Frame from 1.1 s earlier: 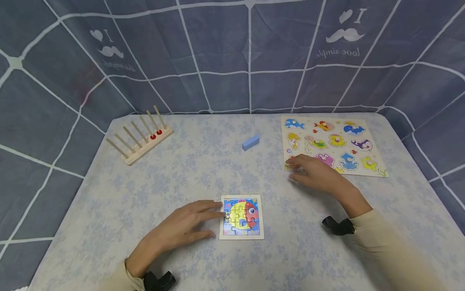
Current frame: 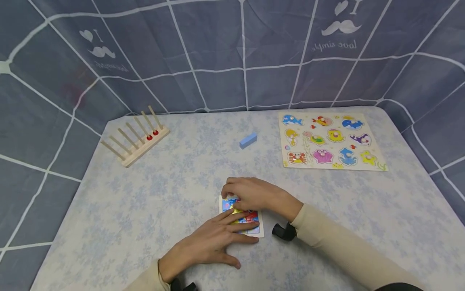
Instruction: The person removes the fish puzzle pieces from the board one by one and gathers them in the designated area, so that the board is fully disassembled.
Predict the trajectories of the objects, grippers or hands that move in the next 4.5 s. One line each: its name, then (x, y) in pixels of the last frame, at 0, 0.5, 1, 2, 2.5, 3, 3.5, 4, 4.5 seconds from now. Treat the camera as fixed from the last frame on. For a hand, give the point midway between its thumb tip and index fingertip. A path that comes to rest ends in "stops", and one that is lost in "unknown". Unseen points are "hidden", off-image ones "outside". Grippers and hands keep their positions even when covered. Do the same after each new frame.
blue corner jigsaw piece with a yellow patch: (227, 205) (227, 205) (227, 205) (227, 204) (228, 204) (227, 204) (241, 196) (274, 190) (285, 189)
right hand: (226, 203) (225, 205) (224, 205) (227, 204) (226, 205) (222, 202) (237, 193) (270, 188) (281, 187)

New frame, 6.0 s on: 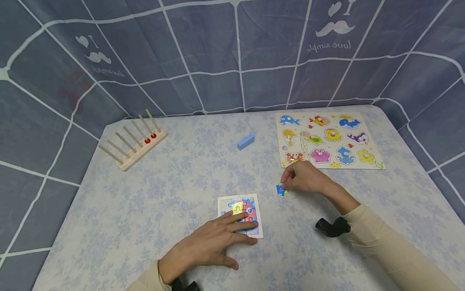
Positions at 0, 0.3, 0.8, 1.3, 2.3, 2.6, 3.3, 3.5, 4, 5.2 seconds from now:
blue, yellow and red edge jigsaw piece: (238, 204) (238, 204) (238, 204) (238, 204) (235, 204) (235, 201) (271, 193) (285, 191) (297, 189) (297, 188)
right hand: (282, 186) (277, 178) (242, 199) (231, 206) (230, 207) (231, 202) (267, 194) (280, 192) (293, 190) (296, 188)

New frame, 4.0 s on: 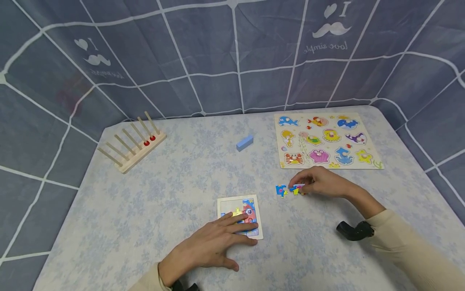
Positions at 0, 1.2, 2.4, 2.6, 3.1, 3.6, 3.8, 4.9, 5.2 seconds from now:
right hand: (292, 190) (295, 188) (267, 193) (255, 200) (243, 203) (242, 205) stops

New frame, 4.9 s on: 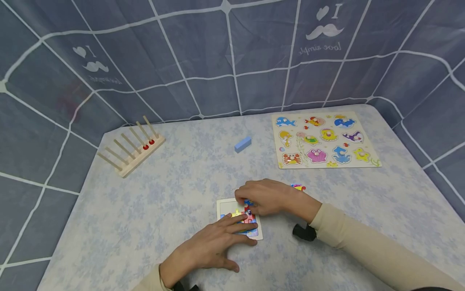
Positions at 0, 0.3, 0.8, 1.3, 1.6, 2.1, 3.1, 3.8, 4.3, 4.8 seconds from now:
blue and red corner jigsaw piece with a fish eye: (248, 206) (248, 206) (261, 199) (301, 191) (314, 187) stops
right hand: (245, 207) (242, 209) (256, 200) (295, 191) (307, 188) (306, 185) (303, 184) (241, 215) stops

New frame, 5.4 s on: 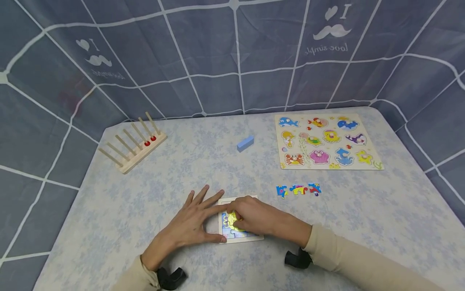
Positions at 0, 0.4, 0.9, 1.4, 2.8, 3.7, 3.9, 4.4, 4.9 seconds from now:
blue and yellow edge jigsaw piece with black markings: (228, 220) (228, 220) (228, 220) (228, 218) (274, 211) (287, 209) stops
right hand: (227, 219) (227, 218) (228, 217) (228, 218) (274, 209) (287, 208) (286, 207) (287, 207) (280, 202)

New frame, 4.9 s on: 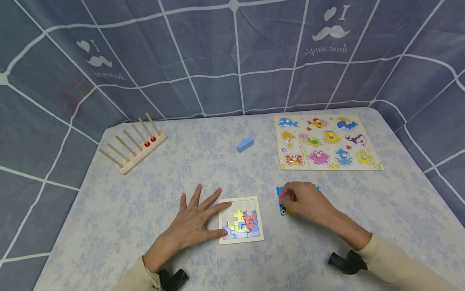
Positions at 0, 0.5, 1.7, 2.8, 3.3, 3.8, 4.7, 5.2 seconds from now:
yellow jigsaw piece with a blue fin patch: (240, 218) (240, 218) (240, 219) (239, 222) (245, 215) (266, 213) (304, 208) (305, 208)
right hand: (279, 203) (243, 217) (241, 218) (240, 221) (246, 215) (267, 211) (305, 205) (306, 205)

